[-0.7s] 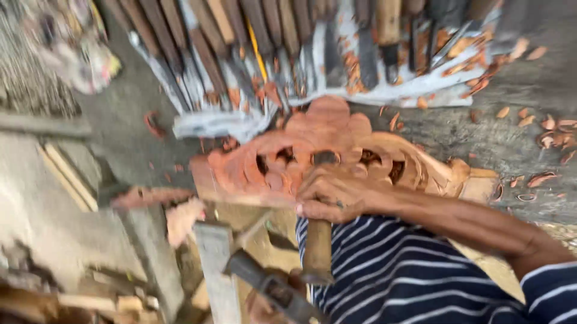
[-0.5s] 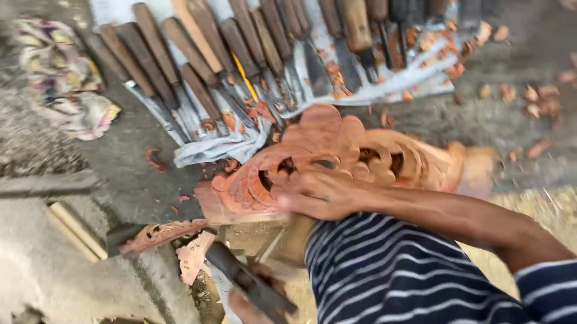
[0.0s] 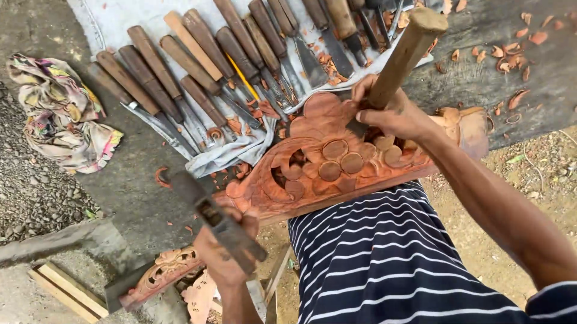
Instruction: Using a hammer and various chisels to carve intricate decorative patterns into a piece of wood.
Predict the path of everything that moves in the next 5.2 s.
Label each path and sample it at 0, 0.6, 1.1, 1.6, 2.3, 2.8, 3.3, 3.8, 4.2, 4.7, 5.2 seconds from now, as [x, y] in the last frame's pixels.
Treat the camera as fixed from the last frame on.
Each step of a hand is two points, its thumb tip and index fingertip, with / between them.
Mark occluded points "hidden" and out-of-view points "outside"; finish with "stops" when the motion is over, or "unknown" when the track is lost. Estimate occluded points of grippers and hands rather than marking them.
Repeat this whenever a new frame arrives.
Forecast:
claw hammer: [216, 221] [247, 119] [270, 54] [272, 37] [345, 17] [371, 40] [388, 35] [342, 50] [311, 45] [311, 59] [274, 49]
wide chisel with long wooden handle: [395, 74] [299, 85] [307, 106] [354, 75] [329, 98] [340, 89] [343, 97] [344, 119] [314, 89] [318, 106] [310, 94]
left hand: [250, 219]/[235, 211] [242, 136]/[223, 80] [244, 83]/[268, 10] [245, 75]/outside [307, 22]/outside [305, 70]/[378, 1] [320, 101]/[389, 35] [294, 89]/[345, 2] [260, 90]/[293, 1] [272, 114]/[303, 30] [257, 76]/[249, 8]
right hand: [363, 117]/[365, 97] [301, 132]/[306, 112] [306, 135]/[310, 117] [326, 132]/[331, 127] [318, 129]/[327, 119] [323, 127]/[327, 91] [324, 132]/[330, 124] [327, 147]/[335, 140] [326, 128]/[319, 121] [323, 134]/[318, 121] [321, 131]/[310, 108]

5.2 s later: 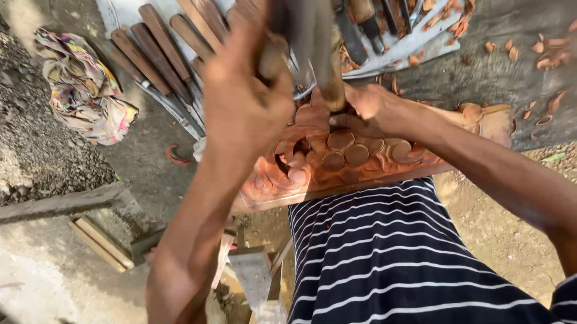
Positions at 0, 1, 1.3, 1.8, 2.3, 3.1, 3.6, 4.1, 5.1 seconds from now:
claw hammer: [296, 38] [302, 82] [289, 89] [195, 124] [276, 186] [255, 188] [255, 188] [255, 188] [271, 189]
wide chisel with long wooden handle: [332, 79] [322, 103] [319, 111] [362, 85] [556, 97] outside outside outside outside
left hand: [276, 68]/outside [266, 127]/[289, 56] [265, 138]/[268, 57] [215, 143]/[169, 99] [280, 195]/[265, 171] outside/[178, 279] unknown
right hand: [342, 120]/[332, 94] [336, 126]/[325, 111] [333, 126]/[319, 99] [384, 119]/[364, 105] [506, 116]/[504, 99] [533, 135]/[546, 122] [381, 45]/[392, 22] outside outside

